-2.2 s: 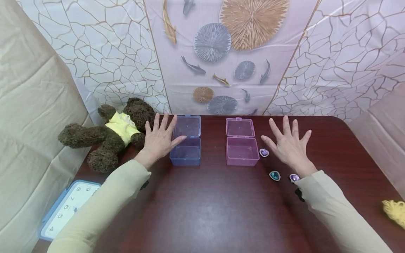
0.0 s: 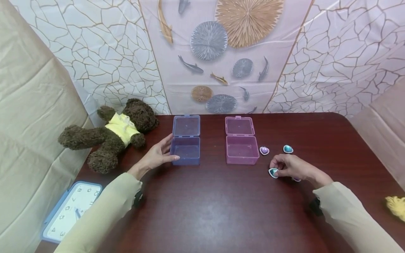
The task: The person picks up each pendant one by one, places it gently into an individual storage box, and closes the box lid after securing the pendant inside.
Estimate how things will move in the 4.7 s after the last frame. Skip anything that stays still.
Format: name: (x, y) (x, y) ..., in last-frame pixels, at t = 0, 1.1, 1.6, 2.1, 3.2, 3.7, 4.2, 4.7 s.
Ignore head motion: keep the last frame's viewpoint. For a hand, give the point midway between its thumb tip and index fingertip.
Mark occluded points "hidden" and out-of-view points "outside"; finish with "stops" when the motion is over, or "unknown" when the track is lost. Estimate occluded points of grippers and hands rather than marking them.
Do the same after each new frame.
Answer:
teal gem pendant: (273, 173) (208, 135) (179, 146) (177, 149) (177, 161) stops
right hand: (275, 172) (213, 133) (184, 143) (183, 147) (181, 155) (182, 155) (186, 140) (263, 126)

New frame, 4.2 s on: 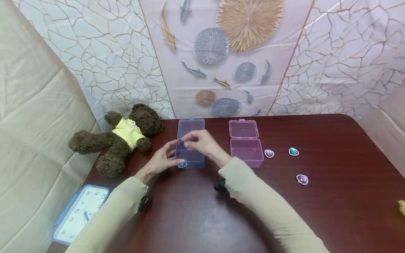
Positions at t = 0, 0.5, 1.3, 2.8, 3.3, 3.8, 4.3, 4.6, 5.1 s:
teal gem pendant: (294, 152) (294, 152) (293, 151) (247, 121) (192, 139) (187, 143) (184, 146) stops
right hand: (190, 143) (266, 129) (295, 147) (251, 120) (198, 136) (193, 140) (190, 145) stops

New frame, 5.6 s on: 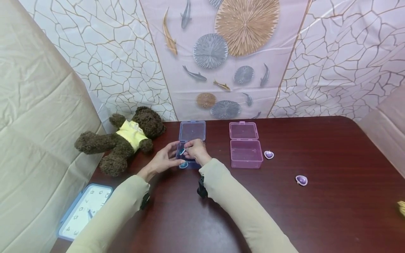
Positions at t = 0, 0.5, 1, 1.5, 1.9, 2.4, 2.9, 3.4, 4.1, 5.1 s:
purple gem pendant: (269, 155) (269, 155) (269, 155) (269, 155) (269, 155) (269, 155) (269, 155) (268, 154) (269, 154) (239, 147)
left hand: (187, 151) (187, 151) (186, 151) (185, 149) (199, 139) (237, 148) (238, 149) stops
right hand: (189, 149) (189, 152) (189, 144) (204, 134) (229, 128) (274, 136) (274, 149) (272, 152) (273, 154) (244, 146)

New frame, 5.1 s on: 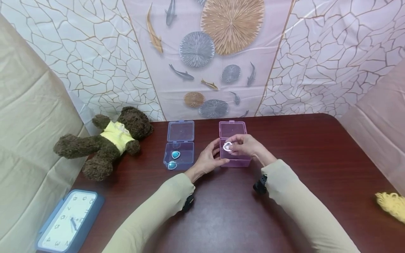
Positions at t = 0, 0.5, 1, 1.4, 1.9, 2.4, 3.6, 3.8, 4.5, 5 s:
purple gem pendant: (228, 146) (225, 153) (225, 158) stops
purple gem pendant: (288, 176) (288, 176) (288, 176) (288, 176) (288, 176) (288, 176) (288, 174) (279, 158) (232, 146) (229, 149)
right hand: (233, 145) (229, 152) (229, 155) (230, 155) (234, 146) (286, 164) (289, 173) (279, 157) (236, 144) (233, 148)

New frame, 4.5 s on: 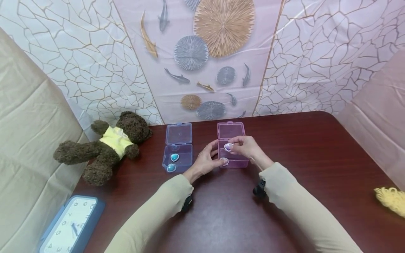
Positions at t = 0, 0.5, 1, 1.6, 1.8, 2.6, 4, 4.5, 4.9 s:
purple gem pendant: (229, 147) (226, 150) (223, 152) stops
right hand: (233, 145) (231, 148) (230, 150) (230, 151) (231, 150) (252, 127) (251, 142) (249, 146) (249, 146)

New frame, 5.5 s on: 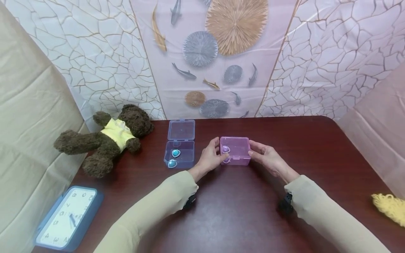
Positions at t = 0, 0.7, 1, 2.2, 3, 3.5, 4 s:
left hand: (227, 145) (169, 143) (171, 150) (175, 152) (174, 152) (174, 150) (175, 147)
right hand: (252, 145) (219, 129) (204, 127) (197, 127) (197, 144) stops

